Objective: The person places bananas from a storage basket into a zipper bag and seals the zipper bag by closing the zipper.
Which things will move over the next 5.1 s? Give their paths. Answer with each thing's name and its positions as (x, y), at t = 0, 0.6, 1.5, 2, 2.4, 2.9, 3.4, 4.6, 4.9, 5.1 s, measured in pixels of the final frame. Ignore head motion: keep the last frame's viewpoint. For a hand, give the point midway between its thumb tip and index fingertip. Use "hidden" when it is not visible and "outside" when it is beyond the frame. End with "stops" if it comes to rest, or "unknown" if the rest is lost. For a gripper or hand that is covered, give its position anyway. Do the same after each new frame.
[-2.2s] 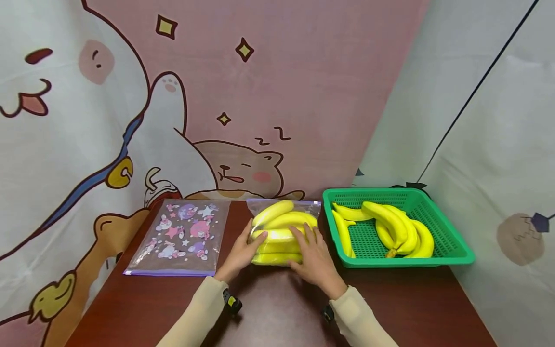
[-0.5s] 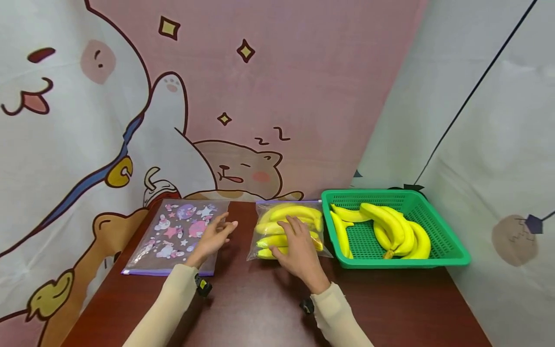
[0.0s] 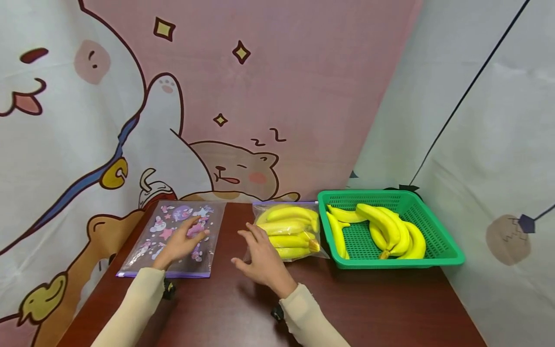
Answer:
cartoon-printed zipper bag: (175, 238) (176, 239) (178, 247) (180, 254) (181, 257) (179, 266) (178, 268) (171, 274) stops
left hand: (209, 224) (188, 237) (189, 254) (186, 253) (186, 254) (188, 261) (192, 261) (219, 288) stops
right hand: (241, 247) (209, 263) (223, 272) (214, 270) (207, 276) (220, 270) (210, 277) (228, 265) (227, 274) (223, 277)

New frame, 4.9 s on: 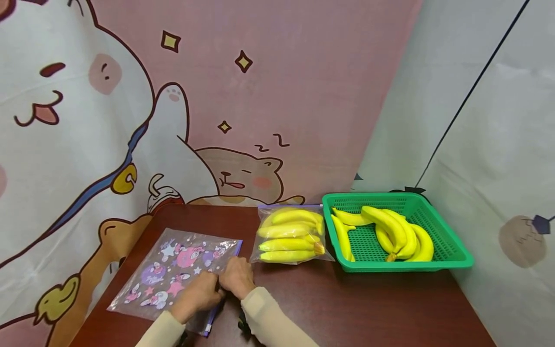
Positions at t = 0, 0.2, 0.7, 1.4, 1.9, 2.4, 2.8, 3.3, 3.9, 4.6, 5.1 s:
cartoon-printed zipper bag: (178, 277) (178, 277) (182, 271) (209, 255) (219, 245) (228, 243) (235, 255) (233, 255) (249, 252) (248, 256) (245, 256)
left hand: (223, 294) (221, 291) (221, 273) (219, 249) (192, 240) (203, 238) (218, 236) (196, 238) (232, 226) (242, 224) (242, 223)
right hand: (232, 276) (229, 279) (220, 270) (236, 246) (269, 234) (267, 237) (262, 235) (287, 235) (281, 225) (301, 221) (343, 204)

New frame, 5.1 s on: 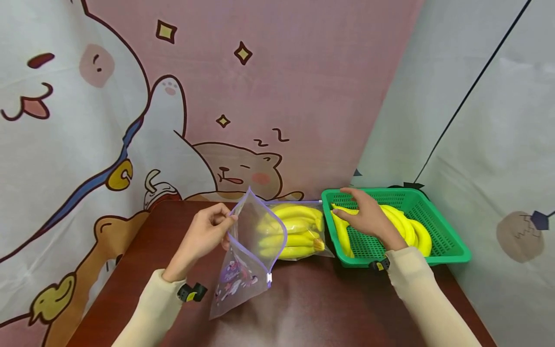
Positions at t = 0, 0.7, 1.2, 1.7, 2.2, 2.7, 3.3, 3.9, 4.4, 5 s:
bunch of yellow bananas: (395, 225) (395, 225) (392, 226) (392, 227) (389, 226) (389, 226) (386, 218) (372, 212) (358, 205) (336, 204)
right hand: (343, 201) (384, 202) (399, 212) (402, 218) (401, 215) (400, 223) (394, 216) unknown

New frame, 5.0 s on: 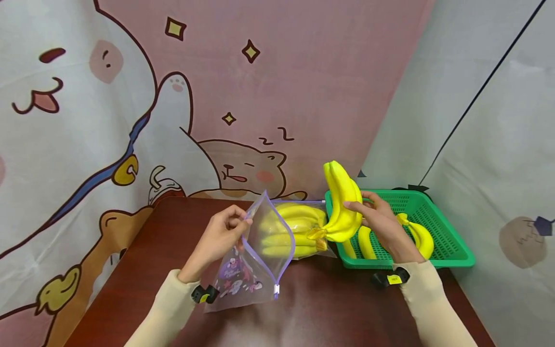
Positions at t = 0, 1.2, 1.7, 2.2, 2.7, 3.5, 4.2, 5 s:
cartoon-printed zipper bag: (251, 257) (252, 268) (250, 271) (242, 263) (240, 259) (236, 261) (242, 256) (253, 260)
bunch of yellow bananas: (342, 204) (293, 223) (280, 238) (276, 239) (272, 244) (268, 245) (267, 248) (267, 256)
left hand: (256, 222) (266, 225) (263, 223) (255, 216) (252, 213) (250, 218) (248, 219) (273, 236)
right hand: (356, 198) (306, 215) (292, 229) (286, 236) (284, 243) (280, 239) (281, 245) (278, 237)

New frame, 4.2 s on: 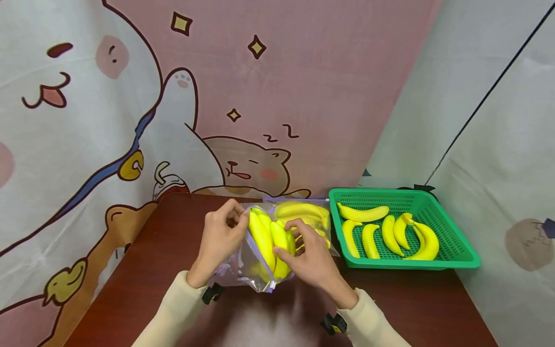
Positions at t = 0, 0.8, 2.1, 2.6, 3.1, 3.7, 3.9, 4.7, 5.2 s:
cartoon-printed zipper bag: (245, 253) (257, 257) (255, 252) (249, 251) (248, 253) stops
bunch of yellow bananas: (271, 246) (271, 253) (245, 278) (239, 273) (238, 277) stops
left hand: (252, 217) (277, 234) (254, 214) (235, 208) (238, 210) (241, 214) stops
right hand: (285, 243) (282, 235) (291, 232) (290, 227) (293, 236) (325, 204) (337, 199) (361, 205) (366, 215)

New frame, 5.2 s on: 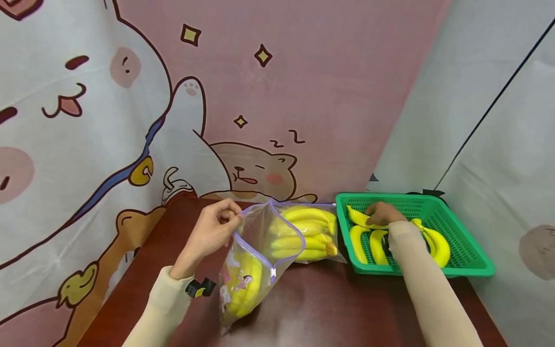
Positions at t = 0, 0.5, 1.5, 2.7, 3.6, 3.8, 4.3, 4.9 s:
cartoon-printed zipper bag: (255, 261) (255, 262) (255, 263) (256, 264) (258, 266) (258, 265) (254, 269) (248, 270)
single yellow banana: (369, 222) (370, 223) (372, 220) (353, 202) (313, 200) (296, 211) (268, 237) (250, 260)
right hand: (373, 219) (374, 223) (373, 211) (365, 197) (319, 198) (302, 207) (276, 237) (266, 253)

